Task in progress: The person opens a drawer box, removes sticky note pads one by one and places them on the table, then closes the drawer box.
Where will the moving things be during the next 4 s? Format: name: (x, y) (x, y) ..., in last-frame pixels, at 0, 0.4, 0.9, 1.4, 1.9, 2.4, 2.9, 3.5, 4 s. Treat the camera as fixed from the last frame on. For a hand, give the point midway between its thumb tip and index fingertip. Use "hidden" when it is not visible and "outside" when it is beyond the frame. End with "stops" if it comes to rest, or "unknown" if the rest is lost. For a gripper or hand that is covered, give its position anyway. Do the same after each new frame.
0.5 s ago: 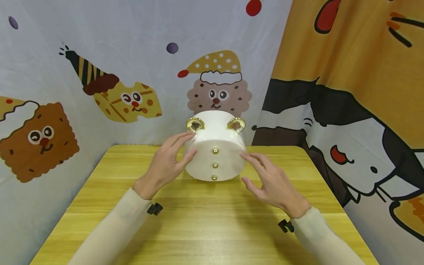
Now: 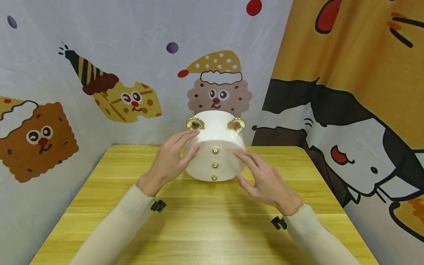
right hand: (237, 165) (232, 163) (226, 162) (223, 160) (218, 157) (216, 154) (215, 153) stops

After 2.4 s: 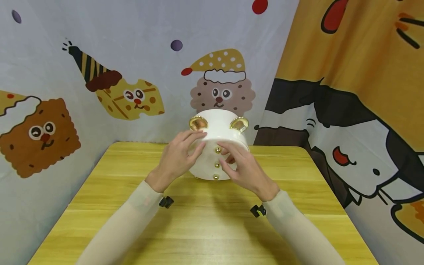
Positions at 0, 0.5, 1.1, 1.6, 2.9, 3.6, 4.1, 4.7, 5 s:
white drawer with gold knob: (217, 149) (217, 149) (217, 149) (218, 149) (219, 150) (219, 153) (219, 155) (220, 157) (220, 159)
right hand: (219, 153) (218, 153) (217, 154) (216, 153) (217, 156) (218, 159) (218, 162) (218, 164) (218, 166)

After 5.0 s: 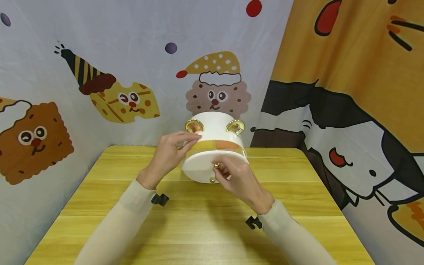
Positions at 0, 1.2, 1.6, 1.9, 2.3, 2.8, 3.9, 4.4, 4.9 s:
white drawer with gold knob: (216, 161) (217, 166) (217, 168) (217, 168) (217, 170) (217, 173) (216, 178) (217, 181) (217, 183)
right hand: (214, 168) (217, 175) (217, 177) (217, 177) (218, 180) (218, 182) (218, 189) (218, 192) (218, 195)

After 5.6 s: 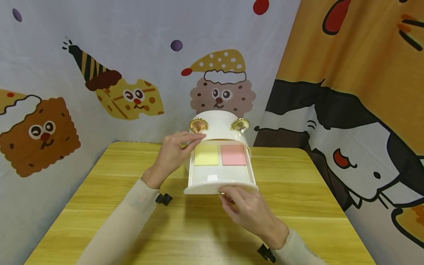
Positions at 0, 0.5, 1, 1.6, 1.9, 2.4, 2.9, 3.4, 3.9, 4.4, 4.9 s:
right hand: (222, 197) (221, 197) (221, 198) (225, 196) (226, 194) (226, 189) (229, 181) (228, 175) (227, 164) (223, 158) (218, 159)

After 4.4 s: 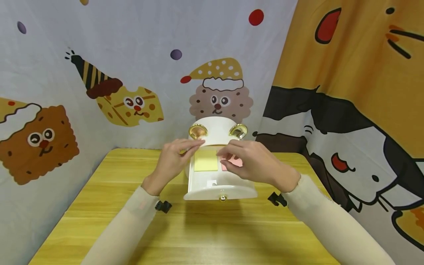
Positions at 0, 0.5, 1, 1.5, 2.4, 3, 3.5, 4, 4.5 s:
right hand: (222, 162) (218, 163) (215, 164) (212, 168) (211, 169) (209, 171) (207, 169) (206, 170) (209, 171)

